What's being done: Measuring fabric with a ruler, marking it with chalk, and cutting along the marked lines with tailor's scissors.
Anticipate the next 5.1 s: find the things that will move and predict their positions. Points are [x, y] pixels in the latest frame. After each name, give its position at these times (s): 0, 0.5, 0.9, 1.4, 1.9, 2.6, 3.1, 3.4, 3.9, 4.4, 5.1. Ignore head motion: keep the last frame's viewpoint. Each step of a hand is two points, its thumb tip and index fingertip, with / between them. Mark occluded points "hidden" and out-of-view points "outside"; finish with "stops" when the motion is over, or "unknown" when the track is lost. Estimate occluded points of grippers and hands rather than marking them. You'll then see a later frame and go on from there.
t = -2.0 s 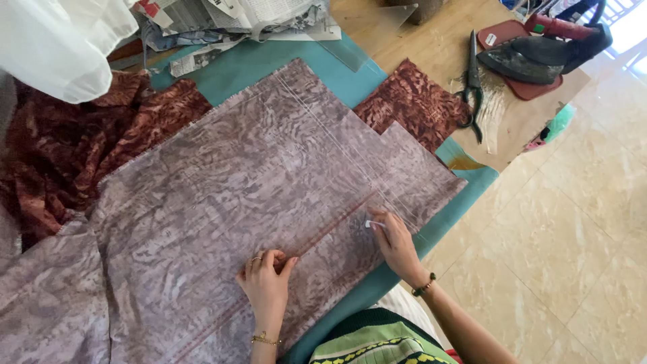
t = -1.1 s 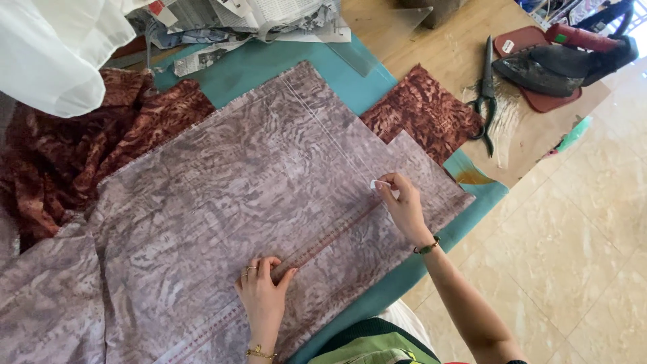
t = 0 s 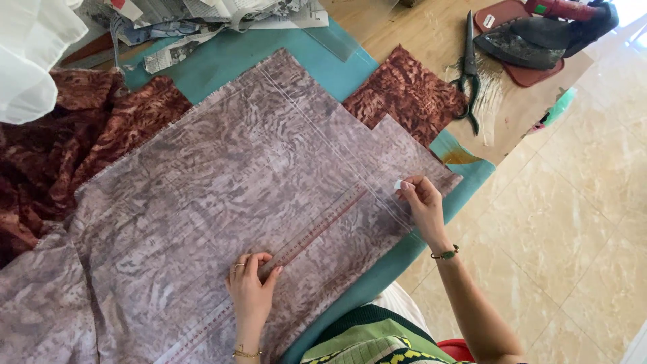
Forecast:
long clear ruler with red markings: [249, 278] [250, 281] [248, 282] [248, 284] [246, 285] [240, 301] [240, 301] [236, 302] [248, 295] [257, 289] [141, 161]
white tailor's chalk: [398, 185] [393, 189] [392, 187] [388, 198] [379, 209] [319, 245] [319, 242] [324, 248] [343, 271] [328, 257] [253, 124]
left hand: [280, 268]/[267, 260] [279, 271]/[270, 263] [277, 273]/[268, 263] [302, 259]/[293, 245] [332, 265]/[316, 236] [322, 272]/[305, 249] [322, 272]/[307, 246] [318, 269]/[306, 247] [275, 278]/[256, 271] [276, 281]/[258, 277] [173, 147]/[164, 159]
right hand: [405, 184]/[402, 185] [400, 189]/[398, 187] [402, 186]/[397, 185] [400, 197]/[394, 195] [384, 211]/[383, 208] [321, 244]/[322, 238] [317, 245]/[320, 238] [323, 249]/[328, 248] [344, 267]/[347, 264] [332, 255]/[332, 251] [256, 120]/[256, 117]

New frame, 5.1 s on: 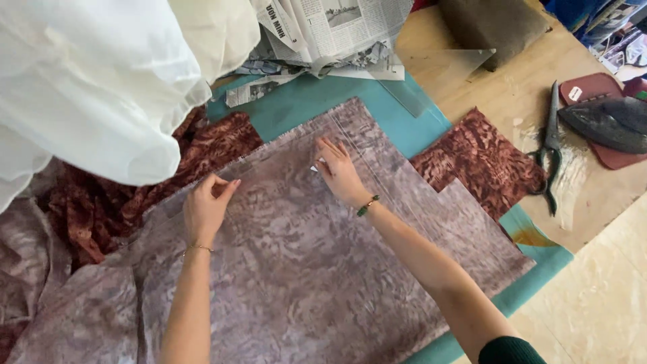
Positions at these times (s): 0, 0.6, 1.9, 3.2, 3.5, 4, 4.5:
long clear ruler with red markings: [205, 192] [211, 187] [206, 197] [189, 200] [152, 241] [317, 280] [309, 275]
white tailor's chalk: [314, 168] [314, 161] [280, 170] [442, 319] [436, 338] outside outside
left hand: [237, 182]/[225, 192] [239, 175]/[226, 184] [260, 186]/[270, 166] [197, 210]/[175, 195] [192, 227]/[184, 220] [327, 310]/[337, 311] [319, 285]/[326, 280]
right hand: [318, 164]/[319, 161] [317, 157]/[319, 155] [280, 163]/[284, 161] [449, 322]/[443, 318] [444, 343]/[439, 343] outside outside

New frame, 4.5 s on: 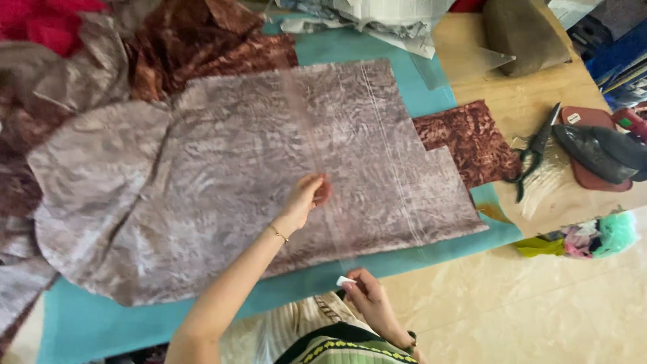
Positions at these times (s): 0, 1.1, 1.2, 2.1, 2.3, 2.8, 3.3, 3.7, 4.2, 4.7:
long clear ruler with red markings: [315, 167] [326, 165] [326, 164] [329, 165] [331, 164] [333, 167] [330, 165] [335, 178] [333, 187] [337, 180]
white tailor's chalk: [345, 281] [349, 290] [348, 289] [351, 288] [353, 289] [353, 288] [352, 286] [380, 282] [340, 143] [326, 92]
left hand: [320, 176]/[326, 178] [320, 159]/[316, 129] [322, 158]/[318, 128] [326, 153]/[323, 135] [327, 154]/[324, 136] [328, 153]/[323, 136] [328, 153]/[323, 135] [331, 159]/[324, 126] [326, 147]/[318, 110] [328, 149]/[321, 105]
right hand: [346, 284]/[347, 283] [350, 290]/[349, 298] [350, 290]/[348, 298] [353, 289]/[351, 295] [354, 289]/[353, 296] [353, 289]/[352, 294] [353, 288]/[351, 292] [385, 284]/[384, 282] [341, 150]/[346, 137] [326, 97]/[329, 89]

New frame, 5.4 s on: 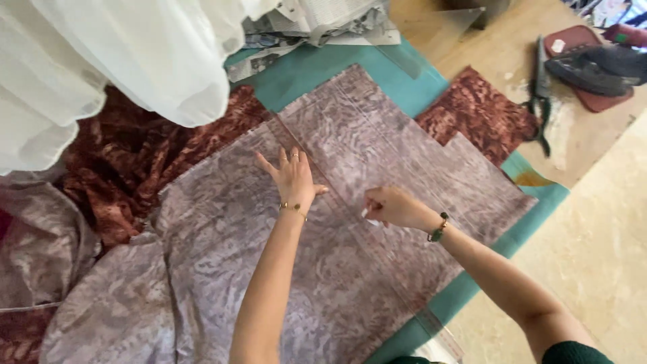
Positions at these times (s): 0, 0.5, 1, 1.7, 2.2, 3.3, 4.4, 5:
white tailor's chalk: [365, 212] [336, 173] [417, 261] [404, 252] [405, 259] [430, 327] [449, 315] outside
left hand: [326, 194]/[300, 152] [363, 227]/[338, 195] [370, 234]/[342, 192] [402, 278]/[375, 236] [404, 278]/[372, 236] [409, 282]/[372, 236] [414, 286]/[373, 234] [345, 210]/[334, 200]
right hand: [368, 219]/[372, 216] [335, 169]/[338, 164] [411, 258]/[412, 251] [410, 259]/[404, 247] [409, 265]/[404, 253] [439, 330]/[441, 329] [460, 321]/[463, 318] outside

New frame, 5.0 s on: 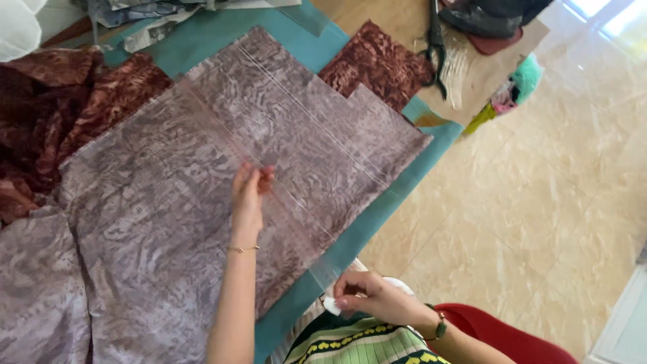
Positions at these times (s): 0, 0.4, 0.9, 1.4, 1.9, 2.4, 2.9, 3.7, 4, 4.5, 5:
long clear ruler with red markings: [261, 190] [207, 188] [238, 296] [247, 280] [244, 284] [239, 291] [242, 285] [243, 285] [240, 293] [279, 205] [290, 16]
white tailor's chalk: [332, 304] [360, 267] [400, 174] [400, 176] [398, 178] [397, 180] [396, 181] [394, 182] [370, 210] [372, 188] [351, 50]
left hand: [254, 167]/[249, 161] [205, 203]/[217, 209] [261, 266]/[246, 283] [267, 259]/[250, 274] [268, 258]/[250, 272] [268, 258]/[249, 272] [268, 258]/[250, 272] [267, 258]/[250, 273] [284, 253]/[264, 265] [324, 229]/[300, 216] [342, 246]/[320, 231]
right hand: [339, 302]/[341, 304] [367, 265]/[369, 267] [405, 180]/[397, 174] [405, 179]/[397, 180] [401, 182]/[395, 182] [401, 183]/[394, 184] [399, 184]/[393, 183] [398, 186]/[392, 185] [376, 212]/[376, 206] [379, 190]/[379, 187] [355, 53]/[359, 57]

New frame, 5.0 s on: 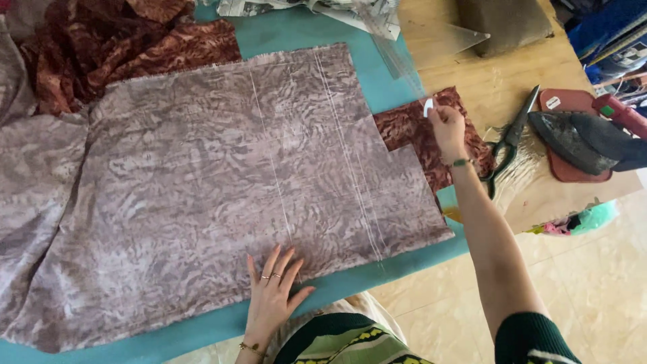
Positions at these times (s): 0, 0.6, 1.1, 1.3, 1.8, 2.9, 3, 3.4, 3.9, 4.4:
long clear ruler with red markings: [389, 45] [401, 77] [398, 86] [391, 82] [383, 74] [129, 291] [121, 291] [162, 285] [168, 282] [185, 276]
white tailor's chalk: [428, 106] [481, 129] [517, 177] [478, 148] [458, 141] [251, 279] [246, 281] [225, 306] [222, 309] [222, 313]
left hand: [311, 288]/[299, 261] [311, 287]/[299, 261] [310, 286]/[299, 261] [311, 287]/[300, 263] [312, 294]/[299, 269] [178, 290]/[172, 280] [175, 291]/[165, 287] [179, 276]/[175, 272] [179, 277]/[179, 272] [196, 269]/[198, 258]
right hand: [429, 110]/[432, 116] [484, 135]/[488, 135] [516, 172]/[519, 177] [487, 151]/[491, 152] [459, 142]/[463, 141] [257, 284]/[262, 279] [249, 286]/[254, 283] [228, 312]/[235, 308] [223, 314]/[234, 311] [223, 319]/[232, 315]

